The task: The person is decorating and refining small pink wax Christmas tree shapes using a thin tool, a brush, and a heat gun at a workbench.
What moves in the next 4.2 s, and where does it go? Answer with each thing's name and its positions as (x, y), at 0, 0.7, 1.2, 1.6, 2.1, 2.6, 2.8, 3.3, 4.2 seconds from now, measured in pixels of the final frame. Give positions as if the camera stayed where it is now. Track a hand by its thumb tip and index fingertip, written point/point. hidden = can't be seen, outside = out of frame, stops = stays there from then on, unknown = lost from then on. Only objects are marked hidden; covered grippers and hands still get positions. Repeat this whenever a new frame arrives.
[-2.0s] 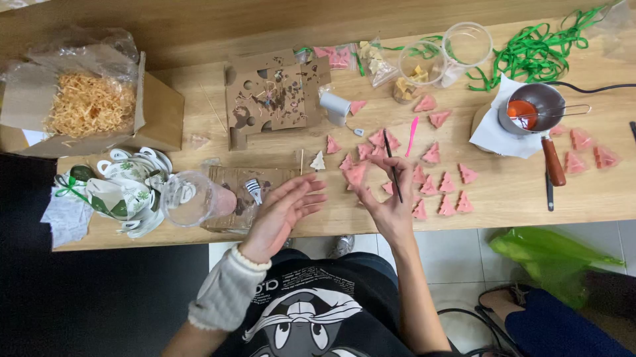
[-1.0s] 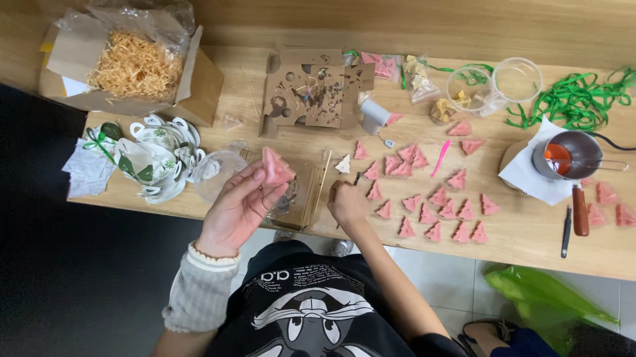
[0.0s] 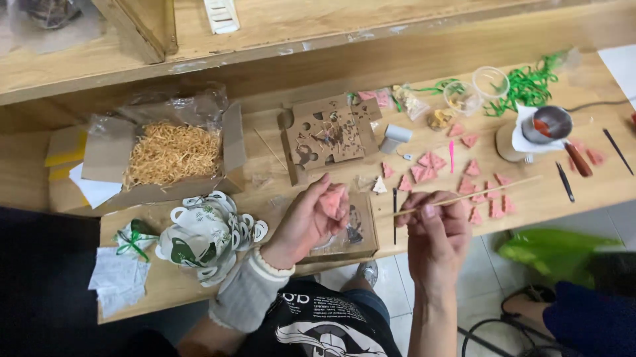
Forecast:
pink wax tree: (332, 202) (330, 225) (326, 219) (325, 220) (322, 217) (323, 219) (323, 219) (324, 220) (323, 214)
long wooden skewer: (464, 197) (318, 287) (288, 273) (294, 269) (297, 273) (292, 272) (282, 274) (283, 276) (260, 271)
left hand: (324, 176)/(343, 199) (327, 195)/(355, 216) (321, 190)/(345, 211) (318, 193)/(344, 213) (315, 191)/(343, 211) (315, 193)/(341, 211) (313, 192)/(340, 210) (314, 194)/(341, 211) (309, 190)/(338, 203)
right hand: (427, 208)/(428, 202) (360, 239)/(361, 240) (351, 237)/(348, 240) (353, 231)/(353, 240) (355, 229)/(355, 238) (353, 229)/(352, 241) (348, 234)/(345, 245) (348, 238)/(345, 247) (336, 238)/(333, 244)

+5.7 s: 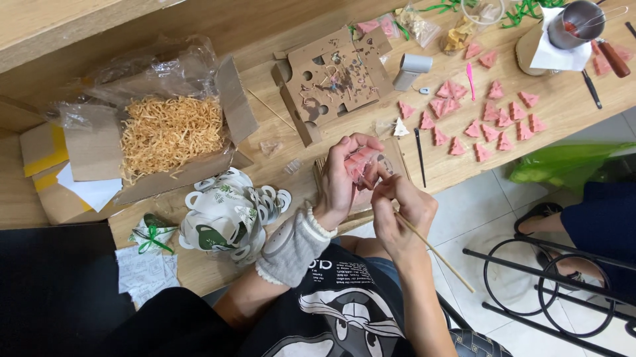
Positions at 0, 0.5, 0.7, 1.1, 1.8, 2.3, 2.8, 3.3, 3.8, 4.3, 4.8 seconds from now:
pink wax tree: (360, 164) (363, 155) (369, 149) (373, 155) (372, 152) (375, 160) (359, 163) stops
long wooden skewer: (424, 241) (417, 232) (425, 233) (437, 234) (444, 234) (458, 221) (441, 211) (440, 209) (430, 223) stops
left hand: (343, 139)/(376, 147) (350, 129)/(380, 139) (357, 127)/(389, 136) (360, 132)/(395, 141) (350, 123)/(392, 129) (367, 158)/(384, 148) (356, 164)/(370, 153) stops
right hand: (381, 192)/(380, 198) (381, 191)/(382, 195) (392, 185)/(392, 194) (397, 186)/(394, 195) (405, 184)/(401, 195) (418, 182)/(414, 190) (400, 176)/(400, 186) (397, 171)/(395, 182) (392, 187)/(386, 194) stops

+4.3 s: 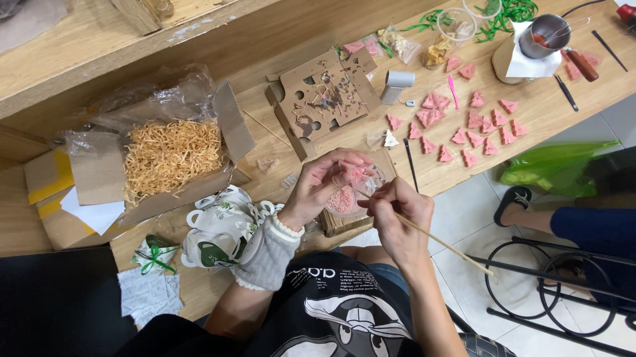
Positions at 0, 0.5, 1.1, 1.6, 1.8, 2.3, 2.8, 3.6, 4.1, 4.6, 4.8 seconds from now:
long wooden skewer: (423, 231) (426, 229) (446, 219) (422, 214) (417, 222) (410, 218) (405, 220) (411, 219) (411, 219) (418, 218) (411, 219)
left hand: (350, 176)/(362, 166) (350, 179)/(361, 167) (347, 173)/(362, 162) (347, 160)/(364, 160) (345, 160)/(367, 162) (346, 160)/(366, 159) (349, 159)/(368, 159) (352, 157)/(376, 160) (350, 154)/(375, 156) stops
right hand: (383, 193)/(380, 204) (384, 192)/(381, 203) (391, 188)/(389, 200) (383, 180)/(382, 182) (380, 186)/(379, 187) (380, 183)/(381, 186) (380, 181)/(383, 184) (387, 180)/(391, 186) (385, 179)/(389, 185) (385, 178)/(385, 182) (380, 182)/(381, 185)

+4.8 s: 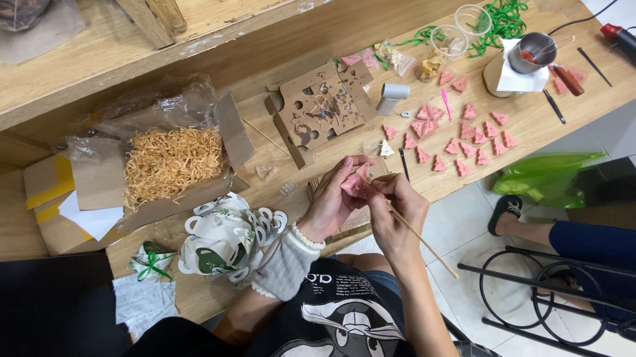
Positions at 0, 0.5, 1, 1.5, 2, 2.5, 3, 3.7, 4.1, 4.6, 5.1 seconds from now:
pink wax tree: (356, 182) (357, 180) (358, 180) (354, 181) (355, 180) (357, 184) (357, 184) (346, 178) (342, 182) (346, 178) (353, 182)
long wooden skewer: (408, 226) (405, 238) (406, 234) (402, 238) (408, 240) (427, 219) (425, 217) (426, 209) (417, 202) (429, 219) (409, 235)
left hand: (345, 160)/(369, 163) (345, 160)/(369, 161) (345, 159)/(369, 161) (343, 161)/(365, 163) (343, 160)/(366, 159) (346, 161)/(370, 166) (346, 161)/(370, 165) (344, 181)/(354, 169) (330, 174)/(348, 165) (334, 167)/(355, 155) (343, 169)/(366, 161)
right hand: (378, 190)/(379, 193) (374, 191)/(376, 194) (375, 190)/(376, 191) (366, 196)/(367, 198) (367, 198)/(370, 201) (371, 199)/(370, 203) (375, 201)/(375, 203) (429, 194)/(419, 198) (411, 189)/(407, 200) (380, 197)/(381, 195) (367, 199)/(372, 202)

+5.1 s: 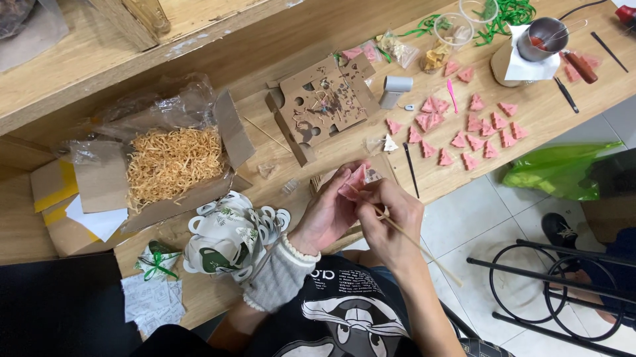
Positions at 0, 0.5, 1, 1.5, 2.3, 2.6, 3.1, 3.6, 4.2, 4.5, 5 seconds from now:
pink wax tree: (354, 183) (357, 184) (362, 202) (354, 200) (357, 197) (360, 200) (364, 193) (364, 189) stops
long wooden skewer: (410, 239) (419, 239) (442, 206) (448, 210) (451, 216) (444, 220) (439, 228) (438, 231) (434, 238) (433, 239) (447, 232)
left hand: (344, 171)/(367, 162) (346, 172)/(369, 161) (356, 173)/(377, 197) (349, 167)/(370, 199) (350, 164)/(375, 196) (351, 170)/(372, 184) (360, 179)/(374, 179) (359, 180)/(373, 174) (357, 177)/(368, 168) stops
right hand: (368, 202)/(373, 205) (370, 201)/(374, 206) (388, 195)/(390, 200) (389, 198)/(393, 200) (393, 195)/(396, 197) (393, 192)/(397, 198) (392, 190)/(397, 196) (391, 196)/(396, 203) (389, 199)/(394, 207) (390, 199)/(393, 206) (400, 193)/(401, 199)

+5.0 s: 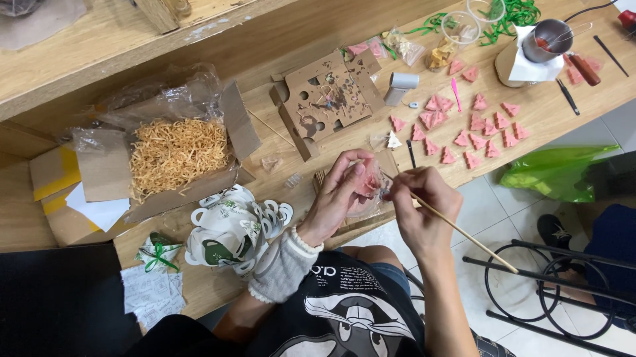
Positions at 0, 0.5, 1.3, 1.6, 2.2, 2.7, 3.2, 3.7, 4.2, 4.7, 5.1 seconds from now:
pink wax tree: (367, 178) (368, 179) (367, 177) (363, 177) (364, 178) (362, 176) (355, 171) (346, 188) (350, 194) (348, 188) (336, 187)
long wooden skewer: (449, 222) (436, 221) (443, 227) (441, 230) (439, 228) (440, 231) (429, 219) (430, 205) (405, 174) (400, 167) (400, 167)
small striped brush: hidden hidden hidden hidden hidden hidden hidden (381, 185) (381, 185) (416, 185) (367, 194)
left hand: (358, 167)/(371, 159) (361, 170)/(372, 159) (359, 169)/(371, 157) (356, 170)/(365, 156) (359, 174)/(368, 165) (357, 173)/(365, 164) (345, 167)/(355, 154) (346, 199)/(363, 179) (351, 203)/(357, 171) (352, 201)/(351, 169) (352, 206)/(348, 161)
right hand: (402, 183)/(403, 189) (394, 183)/(396, 188) (394, 189)/(397, 195) (392, 193)/(395, 197) (394, 191)/(398, 195) (387, 195)/(389, 199) (385, 198)/(386, 194) (430, 190)/(427, 204) (387, 195)/(399, 209) (441, 186)/(437, 195) (397, 186)/(403, 196)

